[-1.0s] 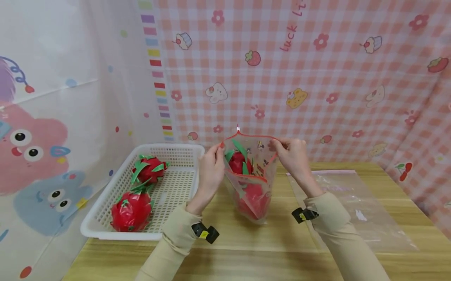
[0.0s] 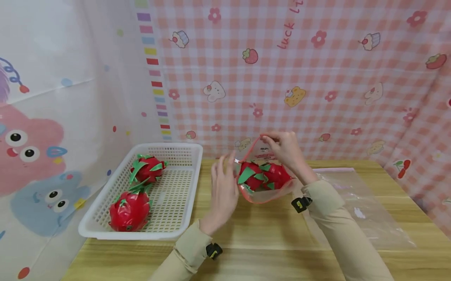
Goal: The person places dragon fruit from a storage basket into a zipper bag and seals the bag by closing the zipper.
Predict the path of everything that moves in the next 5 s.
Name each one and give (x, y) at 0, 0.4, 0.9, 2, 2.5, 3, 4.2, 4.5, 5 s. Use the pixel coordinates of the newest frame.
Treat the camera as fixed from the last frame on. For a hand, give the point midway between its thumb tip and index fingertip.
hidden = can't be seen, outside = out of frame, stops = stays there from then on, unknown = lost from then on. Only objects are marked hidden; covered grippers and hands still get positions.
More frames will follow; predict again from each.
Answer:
red-zipper bag of dragon fruit: (263, 173) (271, 178) (275, 179) (264, 179) (264, 184) (262, 185) (273, 198) (275, 204) (277, 210)
left hand: (234, 165) (238, 168) (236, 166) (220, 155) (218, 171) (217, 181) (232, 219) (233, 229) (232, 236)
right hand: (259, 137) (269, 146) (299, 186) (309, 154) (305, 162) (296, 168) (317, 215) (315, 227) (254, 238)

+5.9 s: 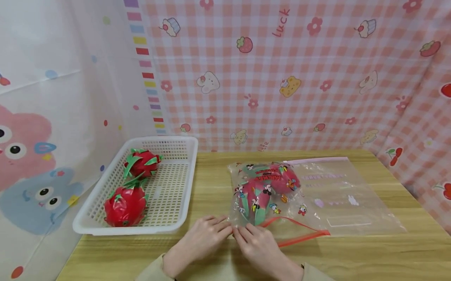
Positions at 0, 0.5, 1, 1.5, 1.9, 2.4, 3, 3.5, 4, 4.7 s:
left hand: (228, 226) (226, 228) (234, 228) (234, 227) (224, 221) (265, 243) (267, 236) (272, 240) (276, 229) (254, 227)
right hand: (233, 227) (245, 231) (253, 231) (255, 229) (277, 217) (283, 215) (280, 214) (281, 214) (281, 214) (279, 218)

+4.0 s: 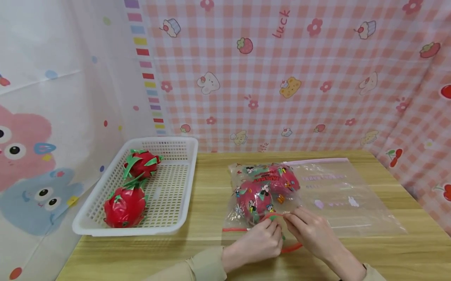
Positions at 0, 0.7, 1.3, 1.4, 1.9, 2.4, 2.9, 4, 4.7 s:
red-zipper bag of dragon fruit: (266, 200) (268, 199) (269, 200) (269, 200) (269, 201) (269, 200) (267, 201) (235, 188) (228, 189)
left hand: (276, 231) (254, 228) (232, 226) (231, 227) (229, 229) (226, 229) (246, 221) (223, 201) (268, 198)
right hand: (280, 215) (279, 219) (246, 228) (247, 229) (273, 230) (318, 225) (292, 219) (242, 198) (288, 181)

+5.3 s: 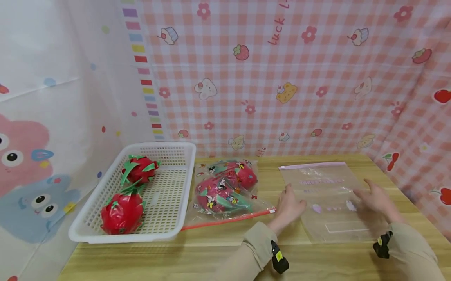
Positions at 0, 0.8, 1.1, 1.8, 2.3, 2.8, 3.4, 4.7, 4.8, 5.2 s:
clear pink-zipper bag: (335, 199) (335, 207) (339, 202) (336, 178) (330, 168) (326, 164) (317, 171) (302, 183) (301, 181) (299, 178)
left hand: (293, 190) (295, 200) (299, 194) (291, 175) (280, 169) (271, 155) (287, 141) (269, 153) (268, 150) (275, 155)
right hand: (352, 181) (359, 189) (365, 183) (371, 163) (369, 162) (367, 164) (354, 177) (290, 157) (290, 157) (296, 154)

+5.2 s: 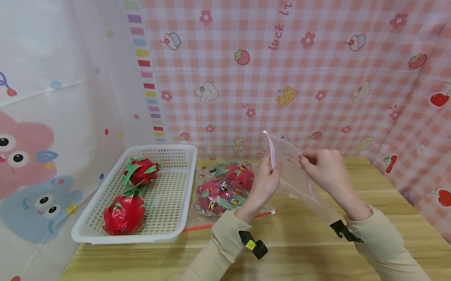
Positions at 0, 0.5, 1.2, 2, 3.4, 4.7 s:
left hand: (275, 156) (280, 167) (257, 171) (257, 165) (232, 167) (144, 203)
right hand: (296, 156) (314, 156) (318, 146) (318, 146) (309, 146) (313, 149)

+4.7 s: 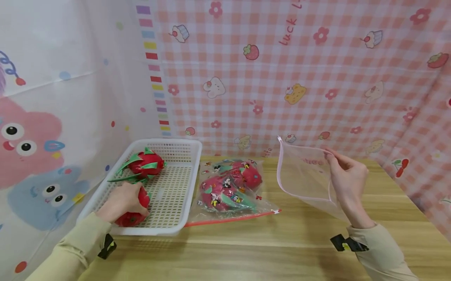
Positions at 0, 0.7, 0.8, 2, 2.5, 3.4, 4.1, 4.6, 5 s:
clear pink-zipper bag: (309, 176) (307, 178) (307, 178) (305, 177) (300, 176) (298, 181) (300, 188) (303, 190) (307, 188)
round red dragon fruit: (131, 206) (136, 205) (136, 204) (186, 181) (224, 182) (263, 190) (268, 176) (273, 175) (276, 177)
left hand: (148, 197) (152, 196) (152, 194) (196, 181) (227, 181) (264, 178) (262, 157) (270, 158) (279, 165)
right hand: (322, 150) (320, 151) (320, 150) (318, 150) (313, 151) (305, 157) (297, 163) stops

